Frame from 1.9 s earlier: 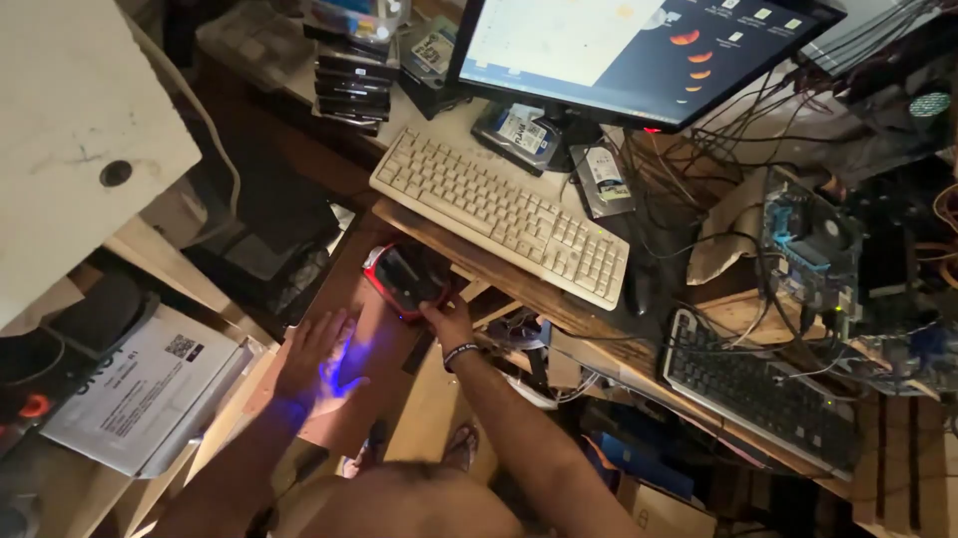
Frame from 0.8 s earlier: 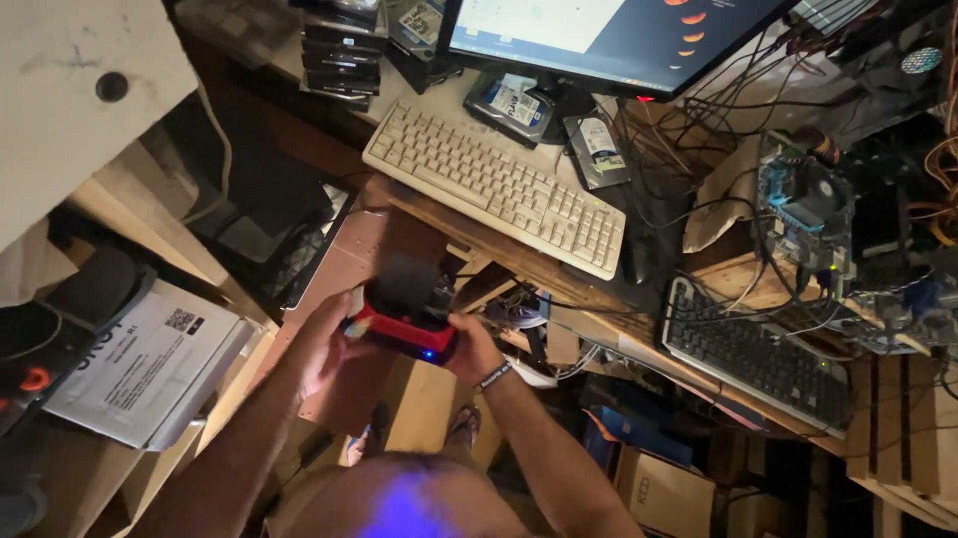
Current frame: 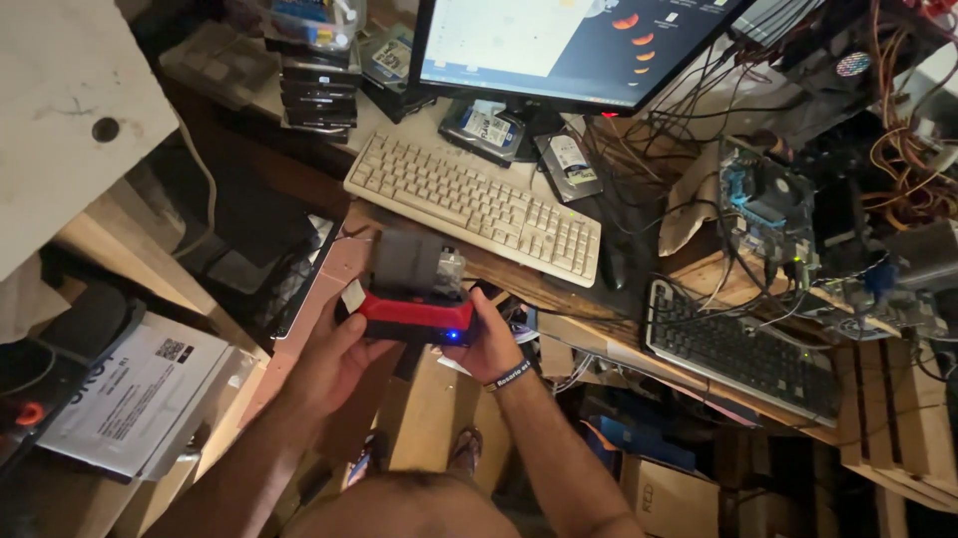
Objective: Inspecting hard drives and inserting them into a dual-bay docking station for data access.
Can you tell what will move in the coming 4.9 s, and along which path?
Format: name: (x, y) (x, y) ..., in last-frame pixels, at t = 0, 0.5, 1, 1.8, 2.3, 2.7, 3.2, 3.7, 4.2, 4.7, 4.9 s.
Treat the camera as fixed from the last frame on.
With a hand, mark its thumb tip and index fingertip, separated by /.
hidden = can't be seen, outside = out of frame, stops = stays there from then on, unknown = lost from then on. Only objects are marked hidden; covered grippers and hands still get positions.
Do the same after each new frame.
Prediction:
right hand: (472, 284)/(442, 299) (480, 282)/(444, 296) (476, 286)/(444, 305) (478, 288)/(453, 314) (481, 287)/(456, 313) (480, 289)/(454, 311) (481, 284)/(451, 300) (482, 277)/(452, 297) (482, 285)/(455, 304) stops

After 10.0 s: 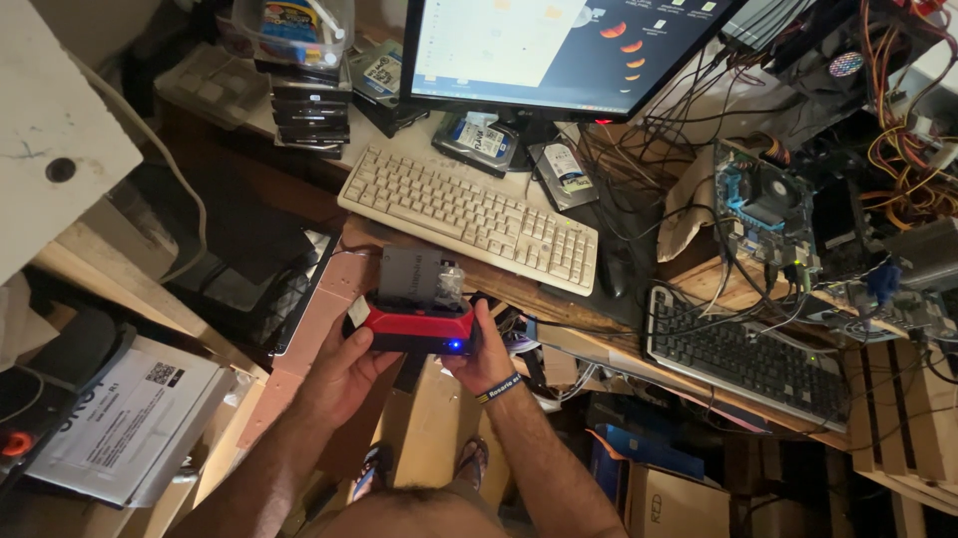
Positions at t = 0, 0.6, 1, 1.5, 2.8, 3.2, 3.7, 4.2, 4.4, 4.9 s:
red and black hard drive docking station: (418, 324) (418, 328) (414, 343) (411, 344) (404, 353) (406, 354) (409, 363) (440, 336) (452, 333) (455, 335)
slim dark gray 2.5-inch drive: (410, 275) (412, 279) (408, 307) (421, 342) (412, 357) (412, 359) (506, 370) (545, 381) (531, 374) (491, 353)
left hand: (370, 330)/(369, 294) (356, 325)/(371, 298) (373, 333)/(373, 304) (390, 355)/(367, 299) (383, 353)/(368, 300) (385, 357)/(374, 302) (358, 382)/(371, 306) (394, 350)/(394, 284) (404, 347)/(404, 279) (411, 347)/(412, 280)
right hand: (481, 303)/(455, 314) (483, 298)/(449, 305) (475, 318)/(462, 307) (435, 368)/(448, 313) (426, 364)/(432, 347) (421, 366)/(430, 350) (531, 383)/(536, 362) (591, 405)/(594, 382) (576, 411)/(572, 384) (520, 373)/(521, 356)

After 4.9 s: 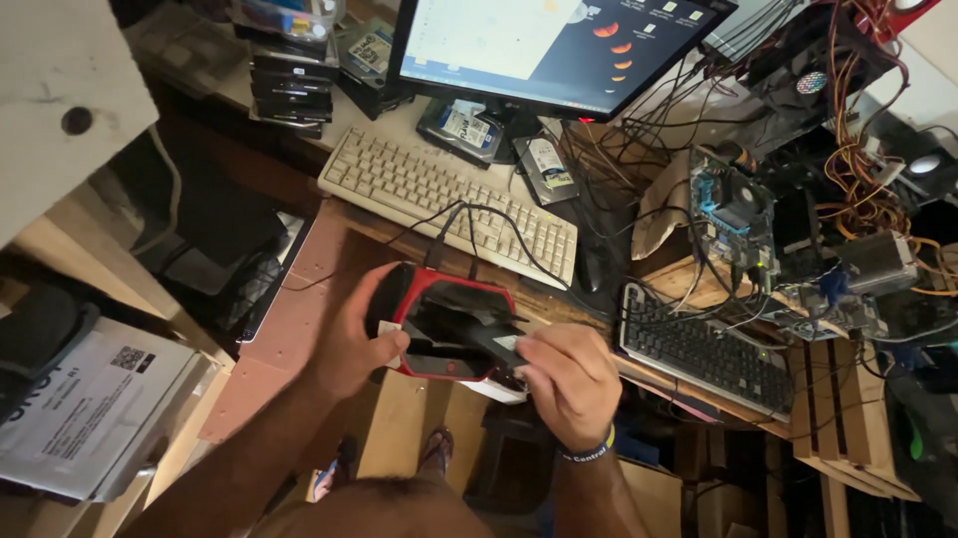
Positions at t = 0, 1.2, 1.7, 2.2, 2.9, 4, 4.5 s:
red and black hard drive docking station: (446, 324) (440, 326) (439, 329) (437, 328) (440, 340) stops
slim dark gray 2.5-inch drive: (491, 342) (467, 326) (473, 334) (473, 338) (479, 338) (539, 371) (493, 356)
left hand: (402, 335)/(403, 268) (415, 345)/(404, 272) (412, 351)/(400, 273) (412, 354)/(401, 270) (421, 367)/(407, 277) (382, 348)/(395, 266) (399, 358)/(401, 273)
right hand: (519, 362)/(521, 346) (494, 330)/(497, 315) (504, 335)/(510, 319) (510, 344)/(507, 330) (505, 348)/(506, 328) (565, 398)/(561, 373) (525, 366)/(521, 345)

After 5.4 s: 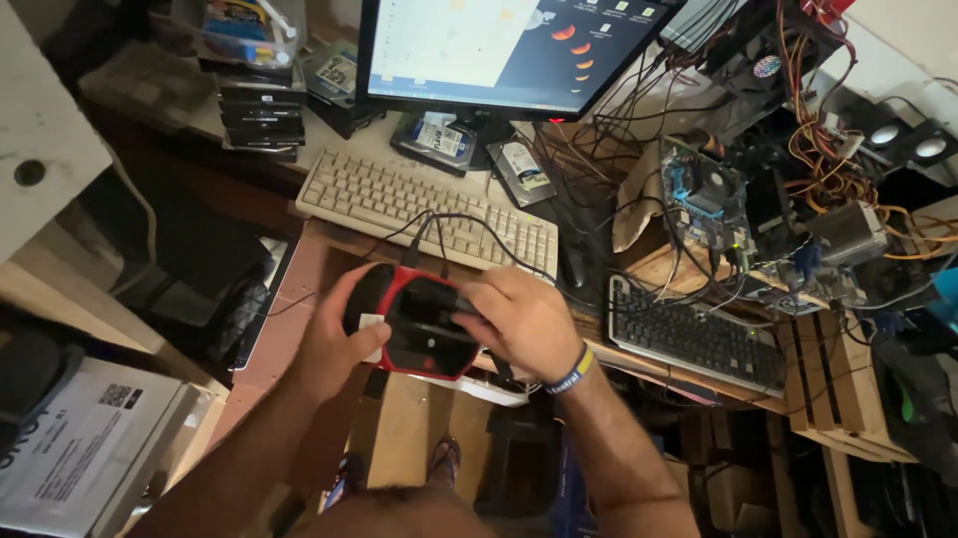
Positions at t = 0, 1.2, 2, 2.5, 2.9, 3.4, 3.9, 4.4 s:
red and black hard drive docking station: (419, 321) (400, 321) (399, 328) (398, 329) (402, 331) (395, 326) stops
slim dark gray 2.5-inch drive: (437, 303) (420, 297) (416, 302) (419, 307) (425, 305) (388, 270) (394, 258) (395, 250)
left hand: (385, 332)/(379, 269) (370, 330)/(357, 269) (381, 340)/(364, 274) (382, 346)/(360, 275) (371, 341)/(358, 278) (331, 316)/(344, 279) (338, 307)/(348, 274) (340, 302)/(355, 280)
right hand: (455, 312)/(463, 290) (425, 319)/(431, 278) (426, 321)/(421, 281) (425, 370)/(424, 284) (436, 404)/(424, 272) (499, 328)/(464, 293) (478, 303)/(448, 276) (476, 302)/(450, 278)

